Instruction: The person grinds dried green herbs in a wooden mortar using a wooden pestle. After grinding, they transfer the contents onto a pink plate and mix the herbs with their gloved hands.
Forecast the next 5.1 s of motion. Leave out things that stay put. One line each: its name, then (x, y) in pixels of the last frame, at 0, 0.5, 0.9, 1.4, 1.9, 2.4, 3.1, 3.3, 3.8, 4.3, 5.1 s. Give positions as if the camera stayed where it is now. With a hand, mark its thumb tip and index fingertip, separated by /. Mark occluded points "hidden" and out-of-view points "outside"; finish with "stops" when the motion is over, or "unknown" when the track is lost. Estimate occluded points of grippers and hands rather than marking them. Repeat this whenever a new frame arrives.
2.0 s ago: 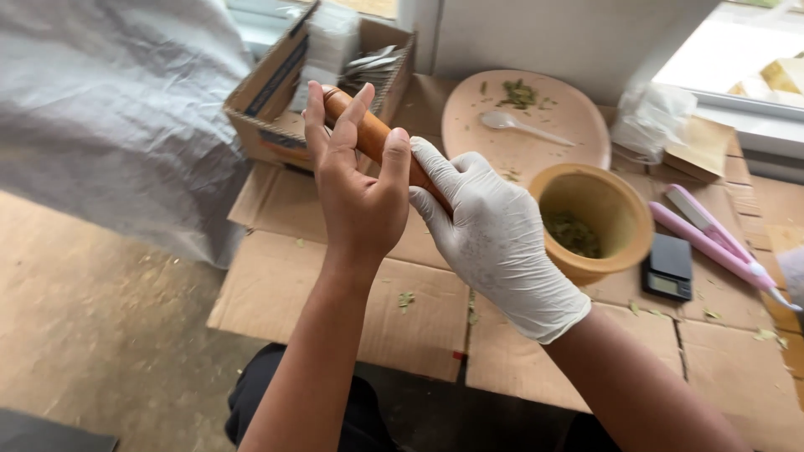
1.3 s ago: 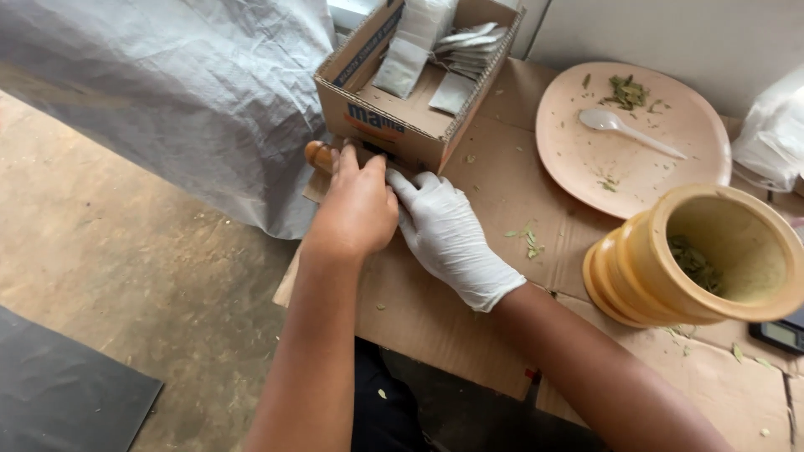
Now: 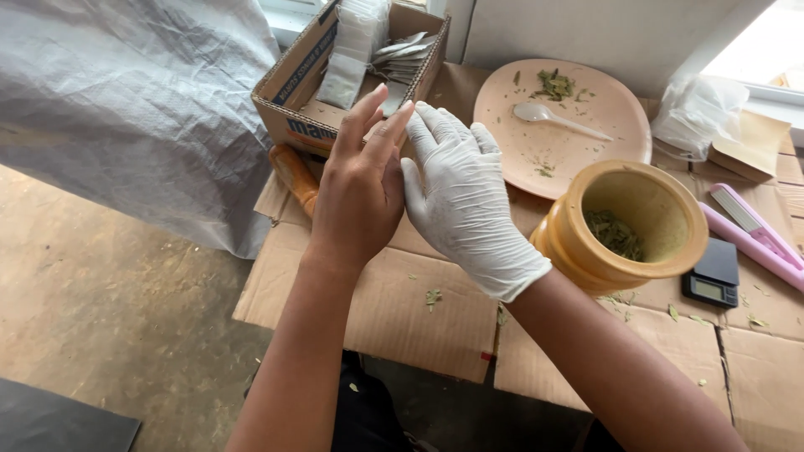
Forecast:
wooden mortar: (616, 230) (616, 230) (638, 232) (520, 203) (439, 183) (426, 182) stops
pink plate: (562, 131) (562, 131) (562, 131) (562, 131) (562, 131) (562, 131) (567, 151) (573, 185) (578, 245) stops
white plastic spoon: (558, 121) (558, 121) (558, 121) (558, 121) (558, 121) (558, 121) (558, 121) (558, 121) (558, 121) (554, 237) (600, 294)
left hand: (387, 151)/(410, 103) (568, 188)/(605, 135) (663, 300)/(653, 169) (549, 253)/(553, 146) (467, 226)/(459, 127) (551, 204)/(577, 152) (532, 212)/(529, 216) (538, 253)/(532, 254) (550, 330)/(544, 322) (556, 286)/(558, 246) (539, 271)/(558, 219)
right hand: (409, 164)/(408, 108) (569, 176)/(580, 115) (650, 201)/(634, 165) (540, 174)/(530, 181) (457, 165)/(469, 111) (572, 181)/(585, 146) (587, 233)/(583, 220) (602, 273)/(600, 260) (594, 273)/(594, 237) (592, 267)/(584, 254) (647, 281)/(631, 272)

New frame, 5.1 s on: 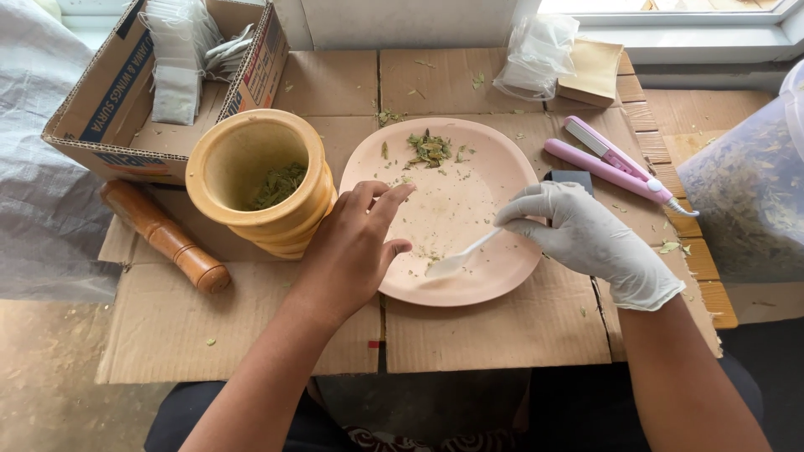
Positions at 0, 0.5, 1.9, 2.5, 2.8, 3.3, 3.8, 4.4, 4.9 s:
wooden mortar: (263, 183) (263, 183) (263, 183) (263, 183) (263, 183) (297, 150) (311, 155) stops
white plastic spoon: (467, 252) (433, 207) (445, 180) (374, 199) stops
left hand: (405, 246)/(407, 190) (376, 212)/(394, 157) (388, 204)/(398, 153) (379, 194)/(405, 159) (289, 179)/(293, 146) (334, 214)/(200, 91) (347, 214)/(236, 99) stops
right hand: (507, 229)/(492, 224) (474, 207)/(456, 195) (492, 199)/(478, 181) (402, 199)/(390, 135) (344, 176)/(347, 166) (317, 193)/(315, 180) (387, 144)/(349, 134) (397, 173)/(361, 160) (371, 182)/(339, 172)

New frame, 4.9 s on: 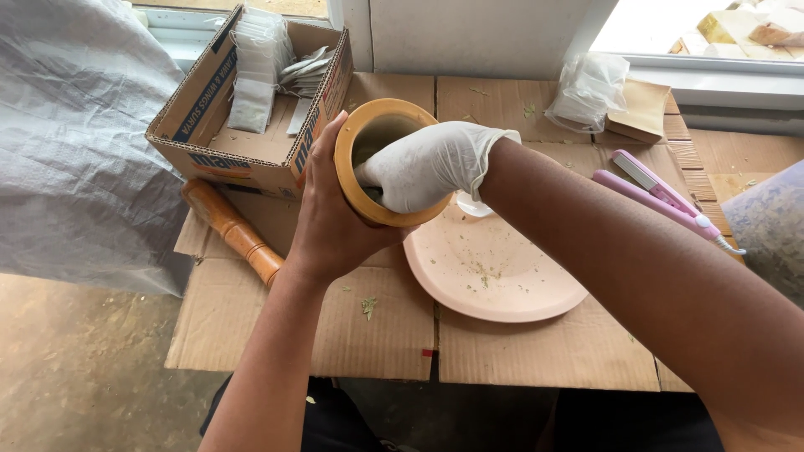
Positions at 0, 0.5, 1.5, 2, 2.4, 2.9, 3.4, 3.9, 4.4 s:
bunch of crushed green herbs: hidden hidden hidden hidden hidden hidden (385, 154) (465, 140) (486, 245)
right hand: (422, 198)/(390, 186) (400, 196)/(374, 182) (344, 164)/(348, 174) (336, 157)/(343, 188) (390, 179)/(365, 152) (351, 130)/(384, 178) (359, 95)/(394, 147) (454, 63)/(487, 134) (465, 203)/(480, 229)

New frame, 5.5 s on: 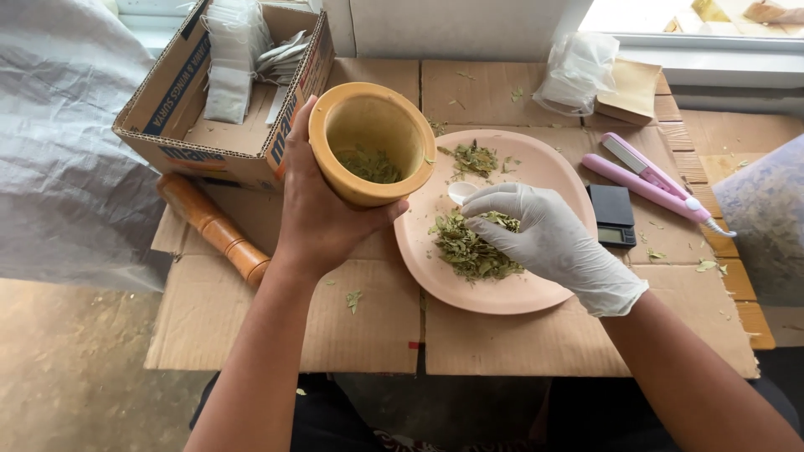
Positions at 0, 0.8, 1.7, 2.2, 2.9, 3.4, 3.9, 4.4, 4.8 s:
wooden mortar: (369, 152) (485, 146) (328, 165) (293, 188) stops
white plastic spoon: (490, 197) (490, 197) (490, 197) (490, 197) (490, 197) (490, 197) (504, 212) (502, 204) (515, 201)
left hand: (403, 209)/(311, 102) (525, 222)/(567, 214) (388, 205)/(268, 131) (341, 222)/(227, 159) (450, 232)/(449, 186) (471, 234)/(469, 191) (472, 234)/(474, 224) (443, 209)/(457, 186) (497, 274)/(473, 181)
right hand: (472, 225)/(462, 219) (535, 224)/(534, 212) (458, 203)/(438, 165) (497, 221)/(481, 196) (492, 238)/(481, 212) (517, 218)/(502, 195) (524, 226)/(517, 215) (539, 207)/(522, 201) (549, 204)/(530, 197)

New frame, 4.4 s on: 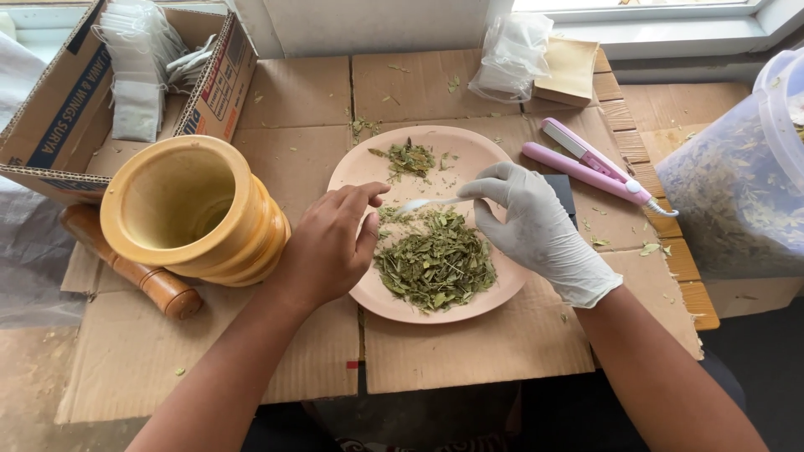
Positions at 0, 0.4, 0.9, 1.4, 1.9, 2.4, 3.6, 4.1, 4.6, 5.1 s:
white plastic spoon: (440, 203) (451, 200) (452, 204) (452, 204) (454, 204) (481, 188) hidden (481, 196) stops
left hand: (372, 216)/(386, 191) (428, 284)/(399, 184) (415, 285)/(414, 201) (430, 270)/(425, 234) (418, 245)/(417, 241) (402, 225)/(400, 222) (393, 226)/(395, 193) (408, 301)/(413, 236) (409, 267)/(412, 244) (422, 259)/(426, 243)
right hand: (478, 203)/(459, 199) (487, 200)/(465, 195) (461, 274)/(454, 249) (457, 257)/(448, 256) (473, 221)/(464, 203) (503, 211)/(497, 197) (438, 165)/(437, 161) (498, 281)/(485, 257) (469, 257)/(462, 255) (455, 248)/(452, 245)

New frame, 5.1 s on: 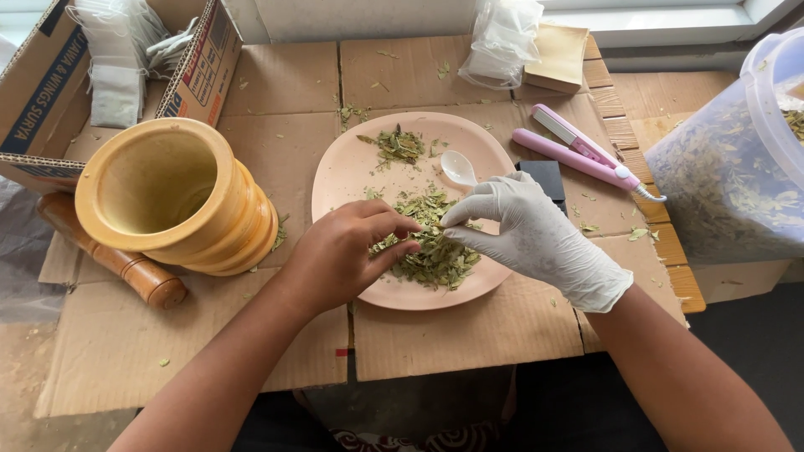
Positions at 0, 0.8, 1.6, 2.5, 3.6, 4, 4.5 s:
left hand: (413, 246)/(417, 229) (410, 227)/(417, 220) (416, 239)/(416, 233) (400, 210)/(398, 210) (388, 202)/(385, 192) (382, 258)/(380, 240) (366, 269)/(368, 255)
right hand: (446, 234)/(444, 231) (441, 226)/(433, 222) (416, 142)/(413, 136) (439, 220)/(427, 216) (443, 173)/(437, 171) (440, 148)/(439, 140) (435, 157)/(431, 145)

